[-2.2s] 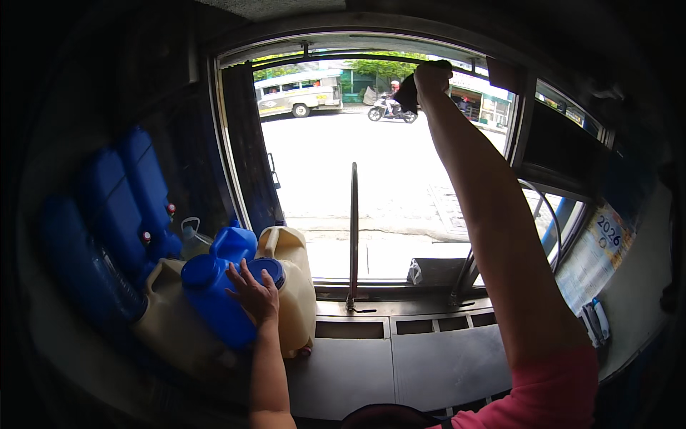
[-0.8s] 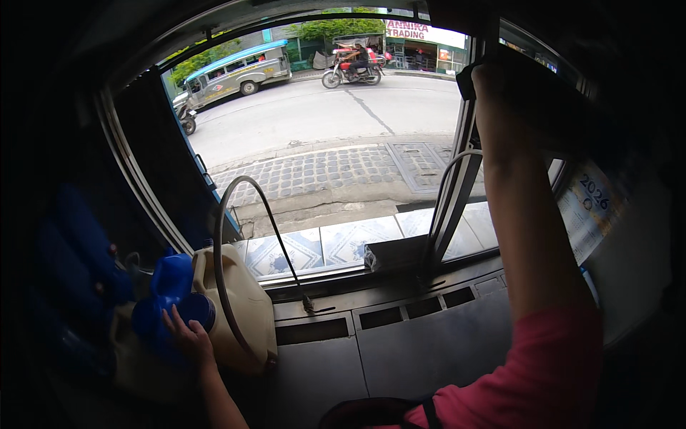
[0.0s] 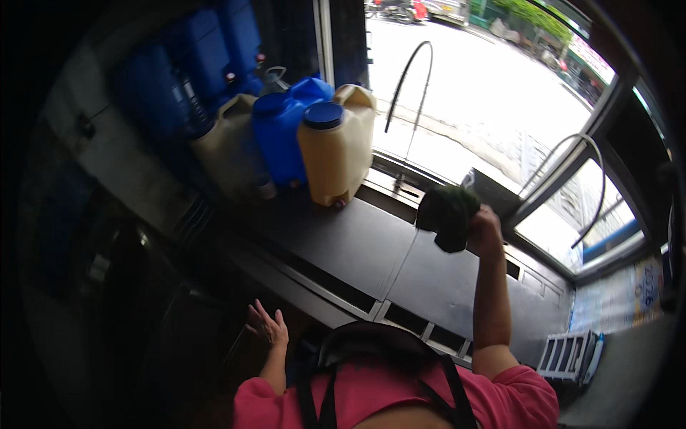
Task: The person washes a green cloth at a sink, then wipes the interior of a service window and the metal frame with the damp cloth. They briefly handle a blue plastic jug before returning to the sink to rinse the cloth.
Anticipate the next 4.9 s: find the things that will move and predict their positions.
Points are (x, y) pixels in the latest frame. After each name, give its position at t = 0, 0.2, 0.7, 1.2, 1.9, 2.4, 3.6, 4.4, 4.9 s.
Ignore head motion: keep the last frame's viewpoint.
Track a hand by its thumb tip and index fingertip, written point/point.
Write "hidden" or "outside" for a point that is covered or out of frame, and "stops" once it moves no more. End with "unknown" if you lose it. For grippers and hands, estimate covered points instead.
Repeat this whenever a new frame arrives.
green cloth: (446, 216) (374, 285) (243, 322) (178, 312) (127, 301) (114, 309) (122, 309) (112, 306) (125, 311)
left hand: (278, 307)/(255, 296) (235, 370)/(219, 374) (181, 378)/(165, 384) (142, 354)/(136, 350) (113, 329)/(109, 329) (94, 312)/(87, 303) (106, 308)/(107, 309) (91, 299)/(92, 296) (125, 310)/(129, 305)
right hand: (477, 216)/(465, 202) (398, 277)/(378, 272) (240, 317)/(239, 315) (177, 293)/(172, 295) (121, 303)/(125, 303) (109, 311)/(115, 304) (115, 303)/(117, 290) (130, 304)/(131, 299) (116, 314)/(122, 308)

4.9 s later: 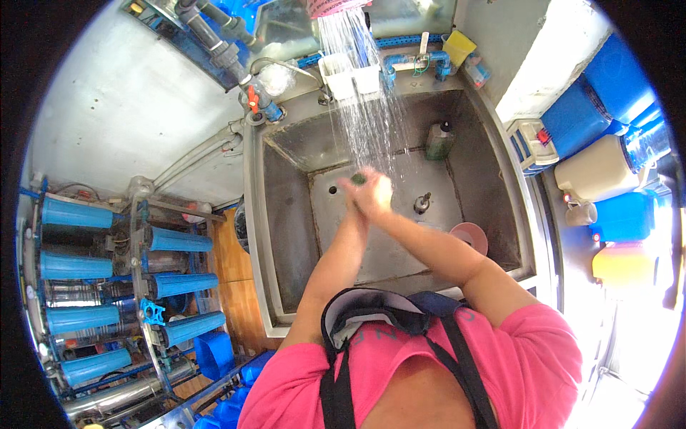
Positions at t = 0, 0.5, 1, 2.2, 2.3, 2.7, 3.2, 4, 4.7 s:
green cloth: (359, 180) (378, 182) (363, 189) (376, 181) (366, 183) (377, 194) (382, 165) (365, 183) (355, 181)
left hand: (351, 173)/(366, 173) (370, 159)/(367, 164) (346, 170)/(363, 164) (361, 164)/(365, 159) (356, 168)/(369, 164) (363, 177)/(367, 177) (350, 145)/(359, 147) (365, 163)/(376, 160) unknown
right hand: (346, 178)/(360, 174) (381, 152)/(377, 157) (359, 176)/(360, 175) (392, 149)/(382, 158) (370, 164)/(370, 169) (364, 167)/(370, 168) (402, 147)/(399, 162) (358, 164)/(368, 162) (345, 177)/(357, 178)

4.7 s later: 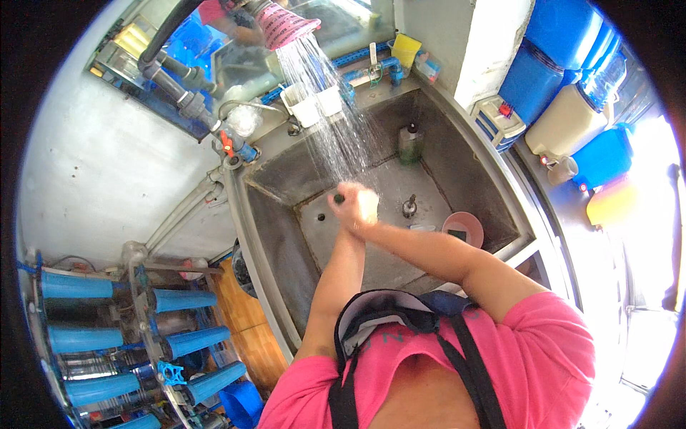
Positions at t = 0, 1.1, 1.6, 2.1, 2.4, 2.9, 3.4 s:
green cloth: (341, 199) (347, 194) (359, 204) (347, 210) (352, 198) (358, 195) (366, 192)
right hand: (331, 198)/(342, 197) (333, 170)/(345, 180) (354, 173)/(359, 179) (354, 192)/(353, 182) (357, 161)/(351, 153) (332, 158)/(338, 159) (366, 165)/(370, 169)

